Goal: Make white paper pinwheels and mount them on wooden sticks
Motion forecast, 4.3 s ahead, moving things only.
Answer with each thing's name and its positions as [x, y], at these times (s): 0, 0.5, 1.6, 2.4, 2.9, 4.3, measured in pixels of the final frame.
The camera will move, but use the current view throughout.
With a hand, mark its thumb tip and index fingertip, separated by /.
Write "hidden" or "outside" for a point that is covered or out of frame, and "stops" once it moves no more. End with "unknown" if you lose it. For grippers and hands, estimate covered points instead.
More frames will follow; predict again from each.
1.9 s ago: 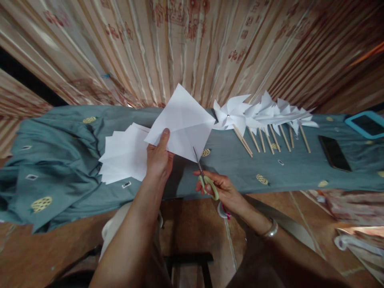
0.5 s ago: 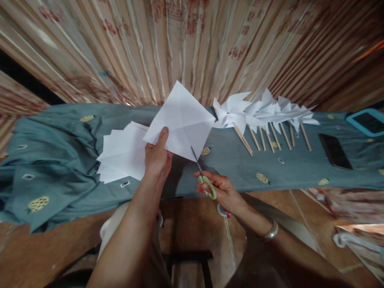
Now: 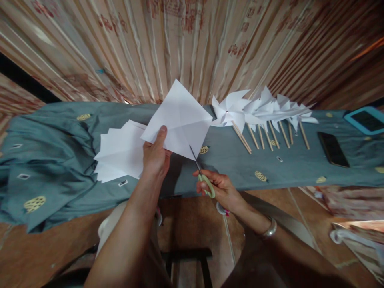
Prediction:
creased white paper square: [179, 124] [179, 125] [191, 131] stops
green-handled scissors: [200, 171] [201, 172] [205, 168] stops
left hand: [168, 124]/[165, 120] [168, 125]/[165, 122] [181, 131]/[176, 129] [184, 132]/[177, 130] stops
right hand: [199, 183]/[193, 177] [200, 184]/[194, 178] [203, 178]/[197, 177] [204, 178]/[198, 161] [206, 178]/[200, 162] [203, 176]/[199, 159]

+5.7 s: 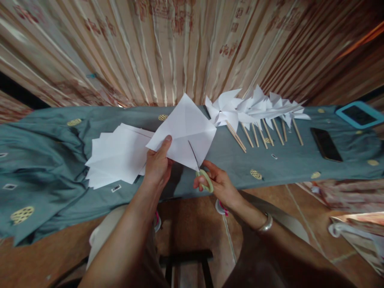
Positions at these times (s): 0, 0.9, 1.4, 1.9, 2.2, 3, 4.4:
creased white paper square: [184, 134] [192, 150] [200, 165] [199, 134] [182, 139] [164, 128] [168, 128]
green-handled scissors: [199, 168] [243, 142] [229, 154] [224, 137] [213, 138] [197, 170] [197, 170]
left hand: [175, 134]/[170, 134] [179, 145]/[175, 142] [189, 154]/[187, 152] [200, 152]/[197, 141] [183, 145]/[177, 137] [160, 134]/[157, 129] [164, 138]/[161, 136]
right hand: [197, 177]/[192, 162] [229, 155]/[232, 140] [220, 168]/[220, 145] [209, 148]/[217, 131] [199, 149]/[204, 139] [196, 183]/[191, 178] [195, 183]/[190, 177]

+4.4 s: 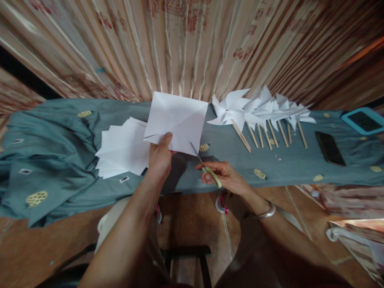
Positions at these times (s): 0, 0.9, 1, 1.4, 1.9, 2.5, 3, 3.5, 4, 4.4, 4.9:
creased white paper square: [178, 123] [176, 124] [176, 124] [176, 124] [176, 124] [184, 130] stops
left hand: [174, 132]/[170, 130] [171, 133]/[168, 132] [171, 133]/[168, 131] [172, 133]/[167, 132] [172, 132]/[167, 132] [178, 137]/[174, 133] [179, 138]/[176, 133] [179, 138]/[174, 132] [181, 139]/[178, 134] stops

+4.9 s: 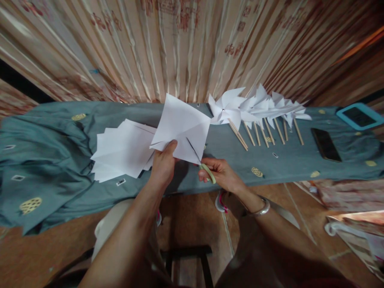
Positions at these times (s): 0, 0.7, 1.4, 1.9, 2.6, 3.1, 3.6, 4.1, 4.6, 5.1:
creased white paper square: [181, 131] [183, 131] [182, 131] [182, 131] [182, 131] [182, 130] [183, 131] [183, 130] [174, 128] [204, 159]
green-handled scissors: [200, 162] [200, 160] [200, 160] [200, 161] [200, 161] [200, 160] [201, 161] [200, 161] [220, 170] [238, 143]
left hand: [177, 141]/[174, 137] [180, 140]/[175, 131] [180, 139]/[175, 131] [180, 139]/[175, 131] [180, 139]/[174, 134] [180, 139]/[174, 131] [180, 139]/[175, 132] [179, 139]/[176, 136] [170, 138]/[165, 131] unknown
right hand: [197, 175]/[198, 173] [199, 173]/[195, 170] [199, 172]/[200, 174] [200, 173]/[199, 173] [199, 172]/[194, 171] [202, 169]/[196, 173] [201, 170]/[198, 175] [201, 170]/[200, 178] [227, 183]/[218, 181] [227, 157]/[228, 144]

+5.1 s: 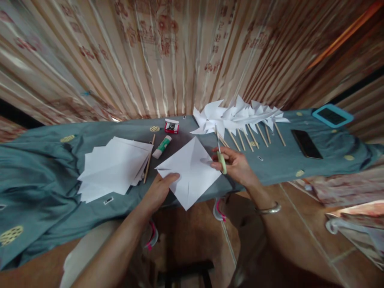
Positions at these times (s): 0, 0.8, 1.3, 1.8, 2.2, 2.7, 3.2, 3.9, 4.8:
creased white paper square: [190, 170] [189, 167] [177, 154] [149, 143] [158, 143] stops
green-handled scissors: [220, 152] [212, 154] [207, 148] [193, 178] stops
right hand: [210, 166]/[212, 153] [202, 166]/[205, 159] [194, 157]/[197, 151] [193, 188]/[188, 187] [193, 189]/[187, 189] [192, 188]/[186, 188] [193, 191]/[187, 189] [192, 190]/[187, 189] [191, 193]/[187, 189]

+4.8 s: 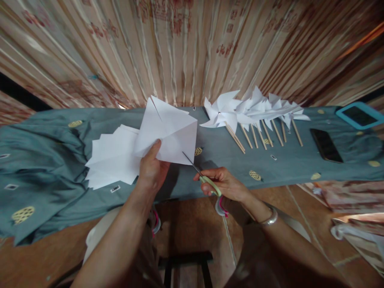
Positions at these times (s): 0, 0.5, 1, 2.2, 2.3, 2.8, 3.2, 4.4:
creased white paper square: [167, 134] [167, 134] [169, 134] [181, 140] stops
left hand: [161, 139]/[160, 131] [161, 139]/[160, 131] [163, 139]/[159, 131] [173, 146]/[174, 140] stops
right hand: [200, 189]/[194, 183] [200, 188]/[193, 182] [199, 188]/[194, 184] [200, 182]/[196, 179] [199, 182]/[196, 180] [197, 182]/[194, 181] stops

